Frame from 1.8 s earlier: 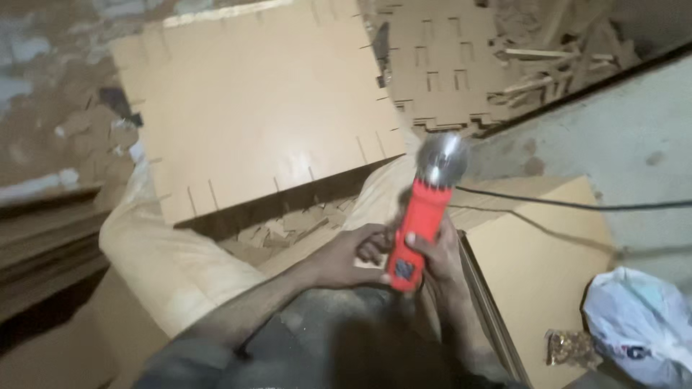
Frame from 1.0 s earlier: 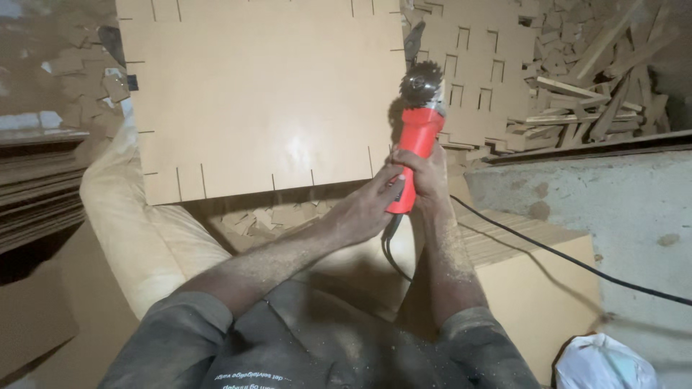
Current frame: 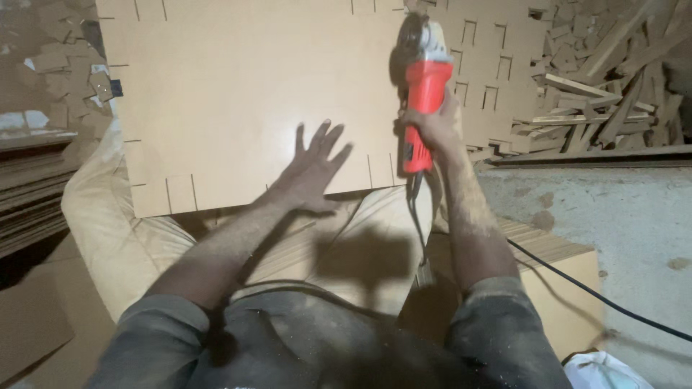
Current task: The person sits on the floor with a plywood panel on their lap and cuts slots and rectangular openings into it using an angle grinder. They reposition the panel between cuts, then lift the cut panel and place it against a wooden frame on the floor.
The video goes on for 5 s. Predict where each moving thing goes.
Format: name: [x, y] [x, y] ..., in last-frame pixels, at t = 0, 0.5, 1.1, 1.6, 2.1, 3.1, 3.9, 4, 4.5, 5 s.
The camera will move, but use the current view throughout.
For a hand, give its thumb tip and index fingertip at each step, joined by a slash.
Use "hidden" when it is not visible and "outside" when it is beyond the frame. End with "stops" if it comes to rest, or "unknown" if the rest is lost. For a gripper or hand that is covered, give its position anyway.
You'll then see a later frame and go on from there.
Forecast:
red angle grinder: [424, 95] [425, 51] [423, 48] [420, 47] [430, 77] [432, 170] [431, 172] [431, 177] [461, 196] [403, 221]
slotted plywood panel with binder clips: [259, 82] [263, 72] [264, 68] [264, 67] [262, 75] [259, 104] [259, 101] [258, 100] [261, 101] [269, 120]
left hand: [340, 213]/[350, 143] [345, 195]/[351, 134] [344, 195]/[351, 135] [348, 193]/[352, 133] [343, 193]/[347, 136] [347, 206]/[350, 148] [349, 207]/[351, 149] [348, 206]/[350, 148] [284, 166]/[259, 132] [167, 217]/[170, 201]
right hand: [401, 113]/[411, 86] [401, 72]/[412, 47] [400, 68]/[420, 41] [398, 68]/[409, 54] [411, 94]/[420, 68] [415, 191]/[430, 164] [412, 193]/[427, 170] [414, 199]/[425, 183] [440, 215]/[449, 193] [391, 243]/[392, 220]

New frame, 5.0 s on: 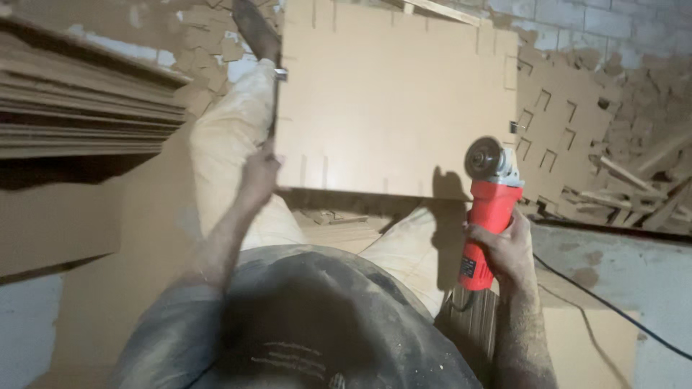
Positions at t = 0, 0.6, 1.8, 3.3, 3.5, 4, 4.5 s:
red angle grinder: [489, 214] [336, 153] [297, 106] [315, 220] [308, 221] [304, 230] [337, 233]
slotted plywood panel with binder clips: [397, 99] [379, 128] [357, 123] [357, 145] stops
left hand: [283, 152]/[286, 141] [303, 225]/[309, 231] [295, 227]/[297, 238] [294, 235]/[299, 240] [293, 236]/[296, 246] [293, 238]/[295, 245] [280, 234]/[289, 238]
right hand: [471, 230]/[477, 211] [321, 167]/[326, 148] [271, 112]/[298, 102] [299, 237]/[309, 217] [284, 242]/[297, 224] [280, 253]/[289, 238] [320, 251]/[328, 225]

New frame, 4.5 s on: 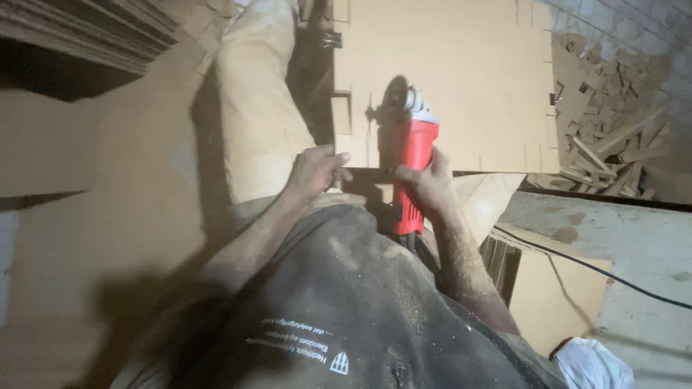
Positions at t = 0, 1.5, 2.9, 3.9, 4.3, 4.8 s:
red angle grinder: [414, 155] [434, 124] [465, 130] [473, 149] [474, 148] [480, 158]
left hand: [345, 155]/[350, 162] [347, 150]/[349, 159] [345, 149]/[347, 156] [348, 145]/[350, 151] [345, 147]/[346, 155] [340, 144]/[337, 154]
right hand: [398, 170]/[400, 148] [413, 136]/[418, 121] [445, 144]/[473, 124] [459, 161]/[469, 140] [452, 161]/[475, 143] [468, 168]/[486, 150]

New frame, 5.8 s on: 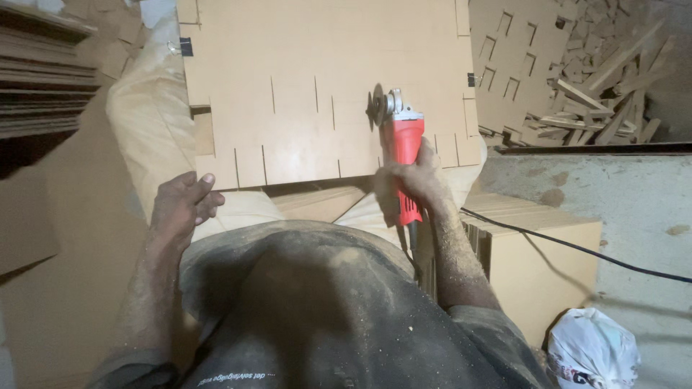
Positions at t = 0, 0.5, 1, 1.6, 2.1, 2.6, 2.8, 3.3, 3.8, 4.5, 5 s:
red angle grinder: [407, 151] [402, 153] [418, 136] [414, 133] [427, 137] [444, 138] [442, 136] [440, 135] [437, 136] [440, 74] [437, 76]
slotted plywood panel with binder clips: [331, 64] [328, 65] [329, 64] [331, 63] [330, 61] [320, 61] [319, 61] [319, 62] [318, 62] [317, 55] [317, 56]
left hand: [209, 175]/[217, 182] [209, 175]/[217, 179] [209, 176]/[217, 183] [210, 176]/[218, 181] [203, 172]/[208, 180] [178, 169]/[187, 181] [176, 172]/[185, 184] [184, 168]/[191, 186] [182, 169]/[190, 187] [183, 167]/[192, 180] [181, 168]/[190, 182]
right hand: [384, 169]/[403, 140] [382, 169]/[402, 143] [400, 151]/[409, 129] [392, 151]/[428, 121] [409, 154]/[439, 125] [428, 154]/[444, 130] [426, 156]/[442, 128] [419, 155]/[446, 126] [420, 156]/[444, 130] [419, 90]/[429, 73] [418, 96]/[435, 76]

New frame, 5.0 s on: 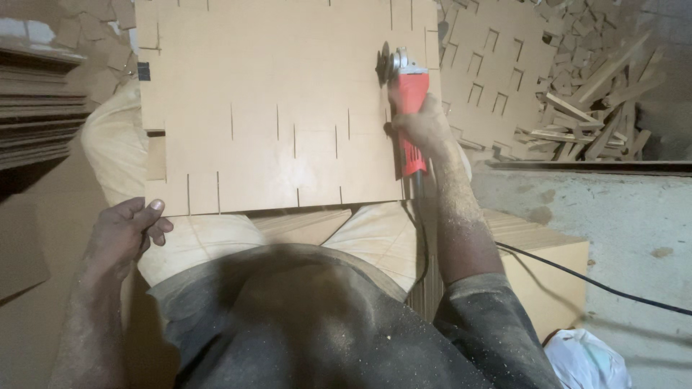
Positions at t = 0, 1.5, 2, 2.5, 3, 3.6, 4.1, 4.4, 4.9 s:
red angle grinder: [411, 107] [380, 111] [373, 98] [368, 90] [366, 90] [365, 103] [339, 97] [336, 97] [328, 96]
slotted plywood panel with binder clips: [293, 88] [300, 104] [301, 102] [300, 100] [301, 101] [307, 107] [307, 107] [307, 107] [300, 107]
left hand: [157, 203]/[168, 215] [180, 224]/[187, 236] [181, 224]/[188, 238] [182, 224]/[188, 237] [182, 223]/[189, 234] [197, 236]/[195, 260] [204, 243]/[210, 262] [205, 239]/[208, 262] [200, 237]/[206, 257]
right hand: [391, 127]/[410, 105] [363, 135]/[372, 112] [359, 114]/[369, 93] [347, 112]/[364, 83] [342, 113]/[366, 81] [350, 122]/[374, 93] [324, 116]/[336, 88] [317, 118]/[342, 81] [313, 113]/[323, 89]

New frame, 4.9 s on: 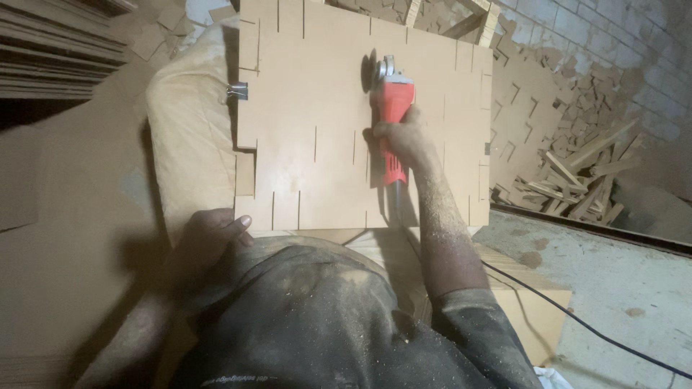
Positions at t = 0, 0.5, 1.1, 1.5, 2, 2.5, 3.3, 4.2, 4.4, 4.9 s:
red angle grinder: [395, 116] [387, 137] [383, 136] [380, 135] [354, 133] [341, 125] [361, 137] [514, 253] [535, 271] [525, 273]
slotted plywood panel with binder clips: [369, 120] [366, 121] [363, 120] [364, 120] [360, 120] [356, 119] [360, 123] [395, 137] [381, 112] [376, 82]
left hand: [247, 218]/[244, 239] [246, 222]/[242, 241] [245, 221]/[244, 242] [246, 218]/[245, 239] [248, 218]/[246, 239] [248, 215]/[247, 232] [241, 221]/[235, 239] [392, 225]/[381, 214] [343, 218]/[338, 220] [304, 50]/[302, 38]
right hand: [379, 128]/[389, 108] [367, 152]/[379, 129] [359, 156]/[388, 129] [365, 149]/[368, 133] [340, 148]/[358, 124] [316, 141]/[329, 121] [340, 150]/[362, 124] [497, 255]/[509, 240] [518, 273]/[529, 259] [509, 277]/[520, 262]

